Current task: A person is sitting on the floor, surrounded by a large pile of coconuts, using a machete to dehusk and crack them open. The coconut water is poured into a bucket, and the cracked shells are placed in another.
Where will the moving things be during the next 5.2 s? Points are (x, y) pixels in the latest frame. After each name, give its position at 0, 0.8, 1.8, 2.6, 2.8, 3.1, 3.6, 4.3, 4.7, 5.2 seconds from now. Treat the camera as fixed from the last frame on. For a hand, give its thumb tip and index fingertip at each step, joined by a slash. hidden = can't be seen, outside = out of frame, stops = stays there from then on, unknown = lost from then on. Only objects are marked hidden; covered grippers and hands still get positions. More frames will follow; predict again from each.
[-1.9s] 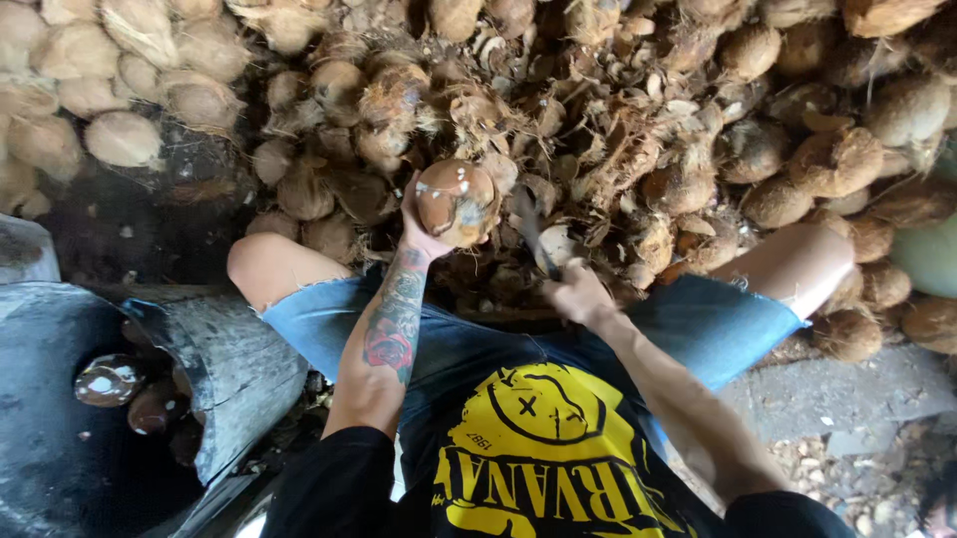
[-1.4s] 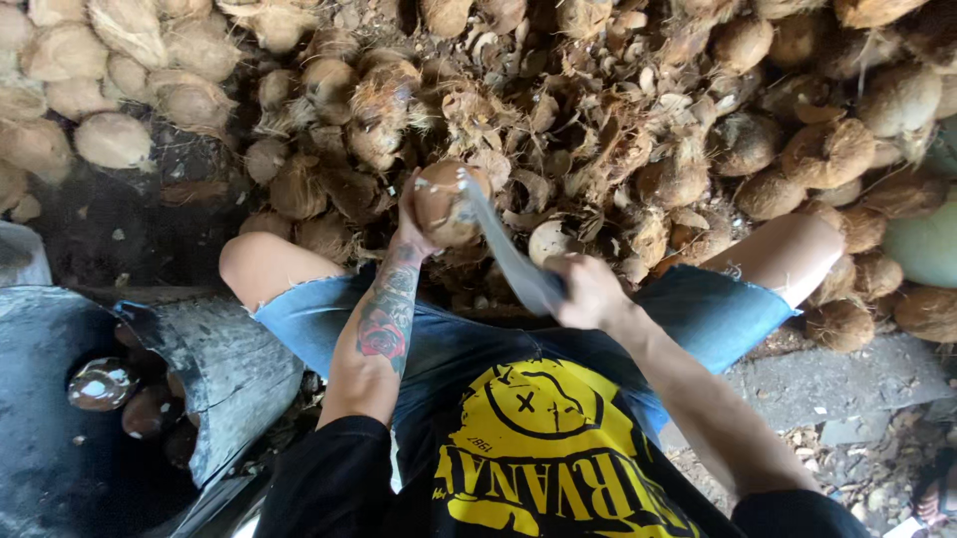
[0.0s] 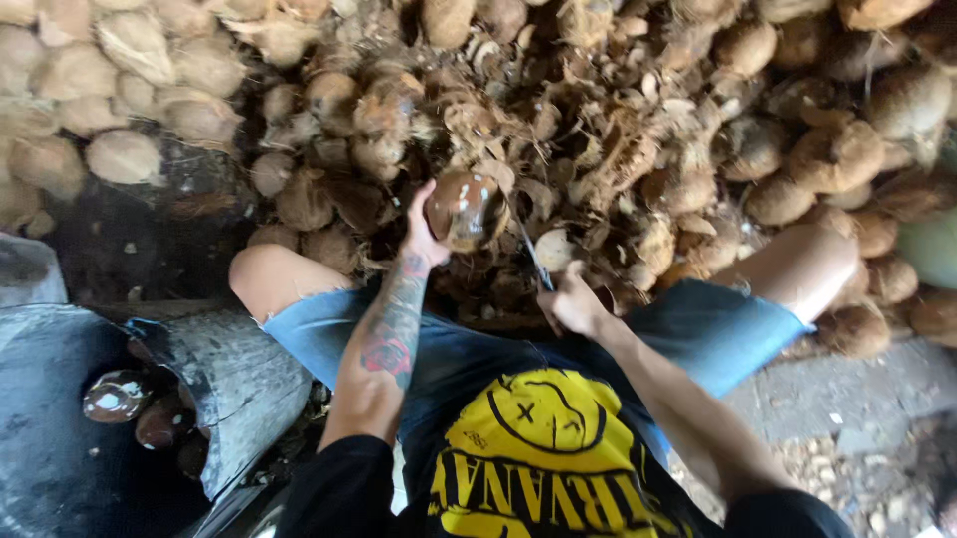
brown coconut with white nicks: (464, 211) (455, 203) (365, 165) outside outside outside outside outside outside outside
curved machete with black handle: (528, 245) (729, 310) (522, 235) outside (305, 529) (284, 537) (350, 514) (342, 496) (330, 493) (270, 451)
left hand: (434, 182)/(461, 192) (421, 182)/(449, 187) (303, 162)/(343, 139) outside outside outside outside outside outside outside
right hand: (534, 311)/(548, 334) (550, 362)/(570, 376) (524, 331)/(527, 333) (370, 534)/(362, 530) (389, 513)/(384, 514) outside (397, 479)/(397, 475) (396, 460)/(401, 462) (388, 468)/(394, 466) (347, 459)/(350, 457)

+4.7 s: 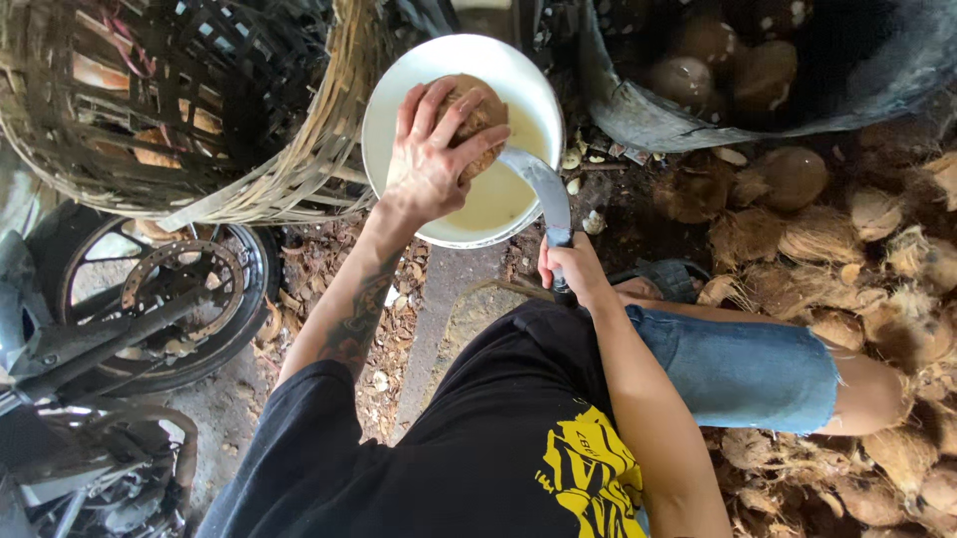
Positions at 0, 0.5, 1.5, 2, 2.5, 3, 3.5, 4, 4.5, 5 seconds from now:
brown coconut with white nicks: (470, 123) (450, 97) (842, 8) (952, 494) (773, 445) (790, 435) (759, 440) (780, 439) (769, 439) (776, 443)
curved machete with black handle: (549, 197) (645, 183) (883, 307) outside outside outside (711, 509) outside outside outside
left hand: (462, 184)/(506, 134) (447, 159)/(498, 121) outside outside (839, 443)/(787, 447) (828, 432)/(786, 431) (806, 427)/(771, 425) (851, 424)/(818, 428) (820, 437)/(778, 441) (819, 434)/(788, 442)
right hand: (548, 270)/(547, 276) (591, 255)/(592, 258) (734, 329)/(737, 337) (701, 526)/(701, 535) outside (671, 523)/(663, 526) (651, 487)/(628, 488) outside outside (678, 523)/(674, 524)

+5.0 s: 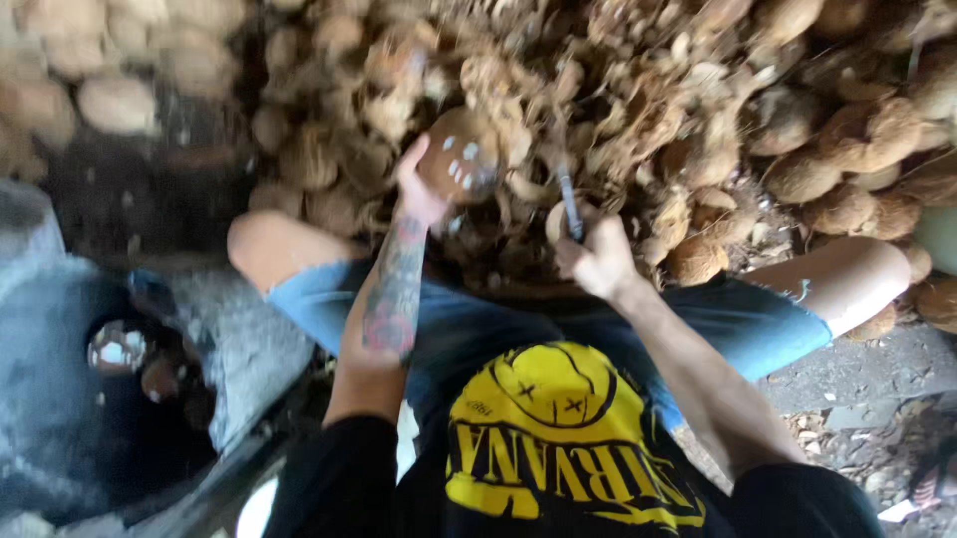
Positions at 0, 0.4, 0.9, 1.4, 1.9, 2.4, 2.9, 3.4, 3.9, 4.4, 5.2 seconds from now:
brown coconut with white nicks: (459, 155) (471, 167) (451, 153) (458, 155) (456, 160) (457, 164) (460, 167) (458, 145) (456, 169) (454, 162) (464, 179)
curved machete with black handle: (570, 197) (537, 212) (589, 165) (532, 196) (548, 224) (515, 204) (686, 278) (558, 196) (542, 215) (518, 214) (551, 220)
left hand: (427, 135)/(456, 141) (462, 141)/(472, 145) (424, 128)/(441, 142) (414, 138)/(447, 137) (415, 138)/(452, 142) (422, 139)/(456, 149) (425, 143)/(456, 149) (416, 130)/(442, 125) (411, 128)/(435, 128) (413, 142)/(441, 143) (436, 154)/(454, 160)
right hand: (556, 247)/(557, 252) (526, 253)/(536, 285) (538, 289)/(546, 297) (529, 257)/(544, 286) (536, 259)/(573, 242) (525, 263)/(533, 248) (546, 275)/(554, 287) (544, 281)/(547, 306) (544, 258)/(552, 294) (516, 275)/(538, 283) (546, 270)/(560, 289)

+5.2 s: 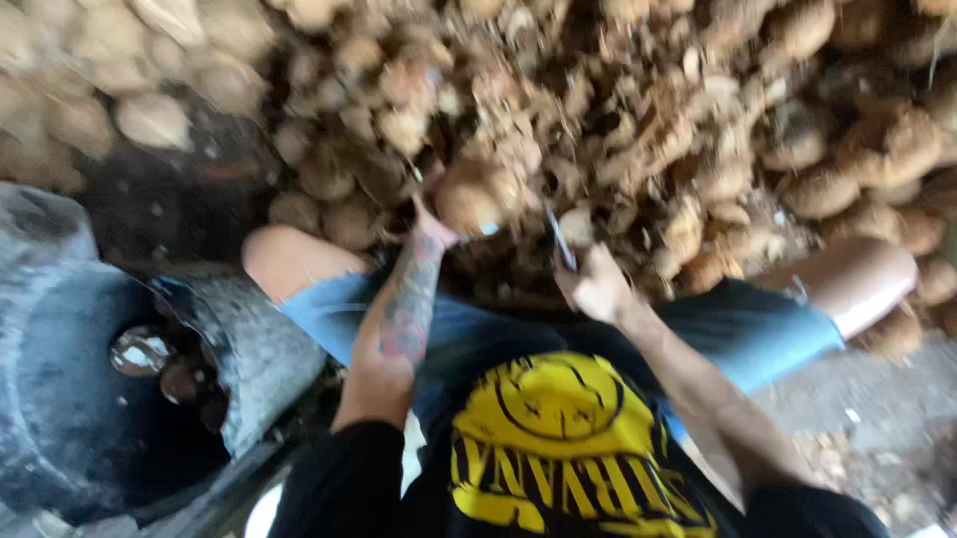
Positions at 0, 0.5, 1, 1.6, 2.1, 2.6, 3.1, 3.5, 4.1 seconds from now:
curved machete with black handle: (559, 236) (539, 239) (525, 235) (543, 243) (560, 303) (566, 208) (535, 221) (536, 227) (543, 241)
left hand: (449, 173)/(467, 180) (433, 161)/(453, 159) (438, 166)/(466, 170) (437, 166)/(460, 166) (445, 169)/(465, 172) (439, 170)/(457, 171) (434, 170)/(457, 171) (453, 176)/(471, 177) (444, 155)/(466, 160)
right hand: (554, 286)/(567, 304) (537, 291)/(547, 312) (540, 278)/(544, 271) (540, 285)/(542, 274) (546, 320)/(543, 325) (550, 299)/(556, 318) (553, 282)/(566, 286) (580, 287)/(583, 289) (541, 272)/(543, 277)

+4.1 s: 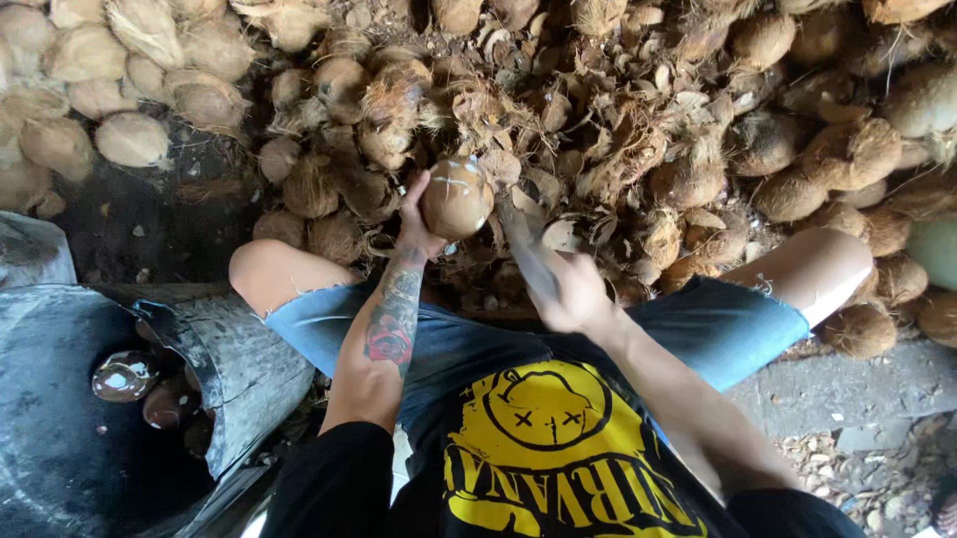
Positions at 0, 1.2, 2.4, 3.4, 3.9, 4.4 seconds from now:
curved machete with black handle: (526, 251) (671, 300) (553, 253) (528, 249) (625, 323) (554, 189)
left hand: (428, 170)/(451, 174) (426, 176)/(443, 192) (424, 166)/(453, 184) (413, 170)/(428, 166) (426, 177)/(443, 187) (410, 179)/(436, 170)
right hand: (525, 282)/(528, 286) (537, 317)/(545, 330) (534, 323)/(543, 328) (513, 295)/(530, 334) (519, 292)/(523, 297) (527, 305)/(523, 321)

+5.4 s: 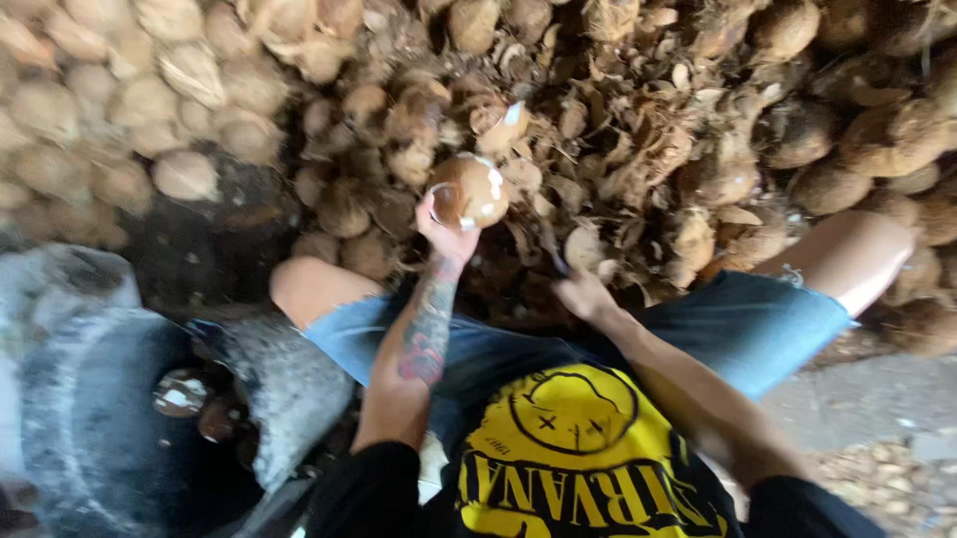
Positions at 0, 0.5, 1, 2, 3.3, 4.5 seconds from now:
brown coconut with white nicks: (468, 193) (471, 189) (485, 194) (489, 191) (493, 210) (411, 177)
curved machete with black handle: (550, 247) (505, 290) (502, 239) (510, 241) (541, 229) (591, 216)
left hand: (426, 191)/(447, 177) (444, 175)/(441, 188) (458, 180)/(459, 192) (459, 175)/(479, 179) (469, 177)/(485, 191) (351, 177)/(385, 152)
right hand: (546, 289)/(541, 283) (540, 292)/(550, 287) (554, 290)/(555, 262) (556, 294)/(557, 267) (574, 287)/(580, 269) (586, 251)/(592, 265)

